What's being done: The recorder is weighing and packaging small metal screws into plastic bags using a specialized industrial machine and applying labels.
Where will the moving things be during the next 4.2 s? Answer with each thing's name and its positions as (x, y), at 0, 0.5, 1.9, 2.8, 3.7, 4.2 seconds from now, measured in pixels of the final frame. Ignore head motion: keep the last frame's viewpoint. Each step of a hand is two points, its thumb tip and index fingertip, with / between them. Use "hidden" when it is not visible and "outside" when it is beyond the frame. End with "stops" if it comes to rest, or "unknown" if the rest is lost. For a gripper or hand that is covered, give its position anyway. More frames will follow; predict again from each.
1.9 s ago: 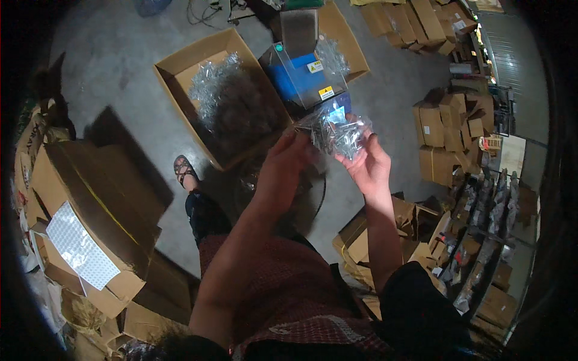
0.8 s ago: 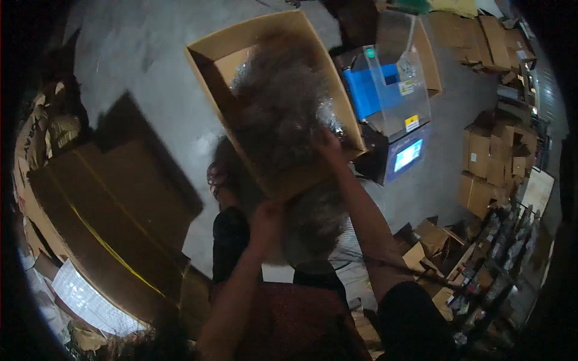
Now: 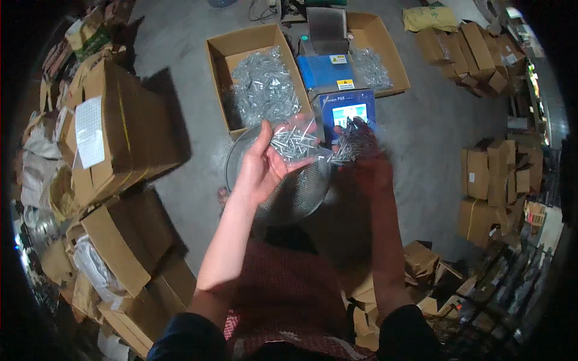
round wire mesh basket: (278, 176) (278, 176) (278, 176) (272, 182) (229, 214) (232, 191)
small wooden stool: hidden hidden hidden hidden (301, 190) (342, 186)
clear bag of screws: (354, 143) (314, 186) hidden hidden hidden hidden
left hand: (264, 120)/(301, 119) (283, 194)/(291, 191) (300, 104)/(291, 104) (307, 207)/(307, 204) (259, 247)/(256, 244) (257, 215)/(260, 213)
right hand: (360, 160)/(355, 120) (336, 199)/(317, 166) (382, 91)/(378, 90) (379, 160)/(377, 159) (320, 184)/(321, 176) (367, 184)/(365, 176)

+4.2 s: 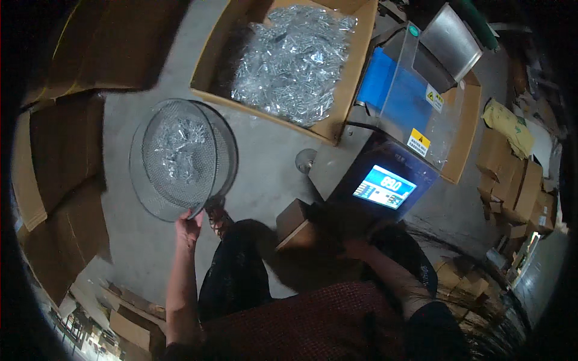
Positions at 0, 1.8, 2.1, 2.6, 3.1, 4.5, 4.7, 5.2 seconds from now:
clear bag of screws: hidden hidden hidden hidden hidden (190, 114) (180, 124) hidden
left hand: (186, 209)/(193, 206) (213, 146)/(202, 134) (161, 152)/(153, 140) (276, 65)/(267, 62) (154, 129)/(158, 117) (170, 135)/(168, 127) (162, 148)/(160, 137) (255, 72)/(249, 50)
right hand: (335, 257)/(340, 244) (349, 237)/(340, 222) (466, 192)/(459, 175) (480, 158)/(476, 151) (473, 158)/(469, 154) (470, 156)/(467, 147) (468, 156)/(465, 146) (459, 160)/(462, 142)

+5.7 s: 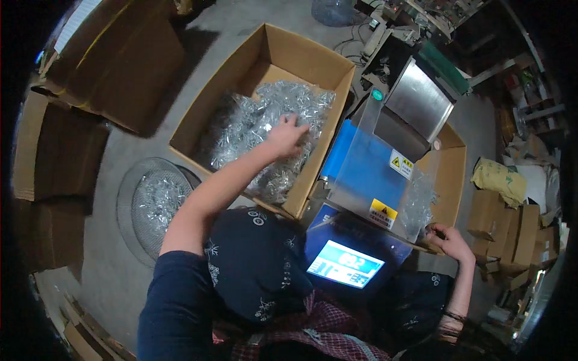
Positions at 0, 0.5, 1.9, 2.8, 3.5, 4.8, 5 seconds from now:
clear bag of screws: hidden hidden (139, 238) (134, 261) (125, 254) hidden hidden
clear bag of screws: hidden hidden (122, 244) (131, 246) (128, 260) hidden hidden
left hand: (297, 153)/(307, 128) (195, 140)/(182, 138) (119, 227)/(125, 213) (117, 258)/(117, 242) (111, 258)/(113, 241) (370, 141)/(357, 121) (355, 130)/(348, 118)
right hand: (429, 240)/(431, 229) (449, 186)/(444, 170) (104, 221)/(111, 227) (135, 249)/(139, 241) (122, 255)/(126, 248) (397, 189)/(409, 188) (410, 187)/(410, 187)

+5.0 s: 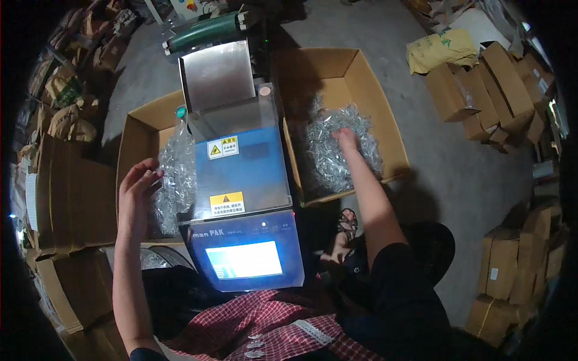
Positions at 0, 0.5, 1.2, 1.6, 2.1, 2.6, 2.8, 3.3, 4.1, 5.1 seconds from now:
white sheet of sticker labels: hidden hidden (30, 208) (30, 208) (30, 208) (30, 208) (30, 208) (30, 208) (30, 208) (167, 162)
clear bag of screws: (332, 135) (287, 86) (188, 172) (196, 159) (211, 135) (211, 135) (211, 135) (174, 160) (49, 205) hidden
left hand: (151, 171)/(154, 161) (169, 185)/(172, 170) (172, 189)/(185, 172) (170, 177)/(177, 160) (171, 164)/(175, 168) (180, 151)/(194, 156) (179, 155)/(192, 157) (188, 147)/(203, 148) (58, 171)/(65, 177) (141, 248)/(135, 245)
right hand: (333, 131)/(336, 130) (314, 73)/(306, 72) (183, 148)/(186, 144) (207, 136)/(207, 130) (314, 87)/(318, 78) (334, 171)/(335, 166) (329, 180)/(331, 177) (348, 137)/(352, 141) (293, 94)/(295, 83) (130, 234)/(136, 220)

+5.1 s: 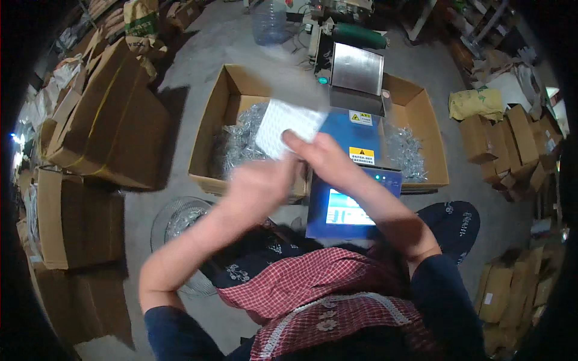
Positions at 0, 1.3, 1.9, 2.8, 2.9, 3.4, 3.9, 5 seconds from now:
white sheet of sticker labels: (289, 113) (360, 205) (363, 170) (334, 147) (320, 133) (320, 133) (320, 133) (311, 130)
clear bag of screws: hidden (362, 261) (354, 258) (359, 239) (355, 234) (352, 205) (349, 201) hidden
left hand: (277, 165)/(276, 158) (362, 213)/(362, 208) (346, 185)/(355, 210) (334, 168)/(350, 184) (325, 164)/(340, 180) (324, 178)/(329, 178) (331, 191)/(328, 188) (174, 207)/(163, 194)
right hand: (292, 141)/(284, 137) (377, 192)/(382, 184) (373, 192)/(377, 184) (380, 184)/(384, 180) (382, 187)/(385, 182) (351, 198)/(355, 193) (348, 186)/(355, 182) (349, 129)/(343, 118)

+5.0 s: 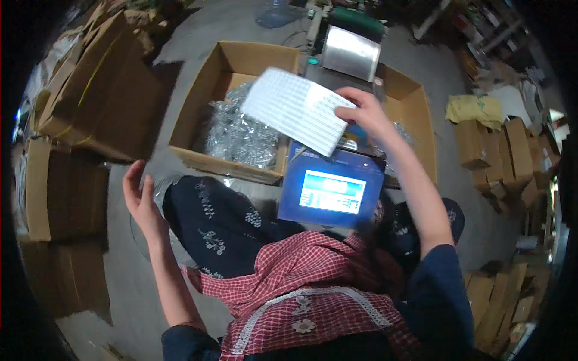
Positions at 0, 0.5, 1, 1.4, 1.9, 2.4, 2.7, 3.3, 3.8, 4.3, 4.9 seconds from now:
white sheet of sticker labels: (296, 110) (354, 170) (356, 156) (344, 155) stops
clear bag of screws: hidden hidden hidden (391, 115) (389, 85) (344, 105) (341, 101) (326, 109) (326, 109) (281, 110) hidden
left hand: (150, 177)/(142, 163) (334, 168)/(345, 148) (330, 150)/(349, 133) (312, 96)/(313, 80) (280, 76)/(272, 76) (338, 96)/(340, 92) (333, 91)/(336, 85) (263, 89)/(265, 97) (271, 91)/(277, 103) (282, 90)/(283, 107) (269, 105)/(262, 115)
right hand: (336, 113)/(331, 102) (390, 125)/(393, 119) (387, 160)/(389, 156) (405, 119)/(403, 115) (403, 90)/(389, 79) (356, 111)/(360, 87) (351, 105)/(353, 87) (378, 76)/(381, 69) (393, 106)/(394, 101) (397, 110)/(396, 106) (384, 152)/(387, 138)

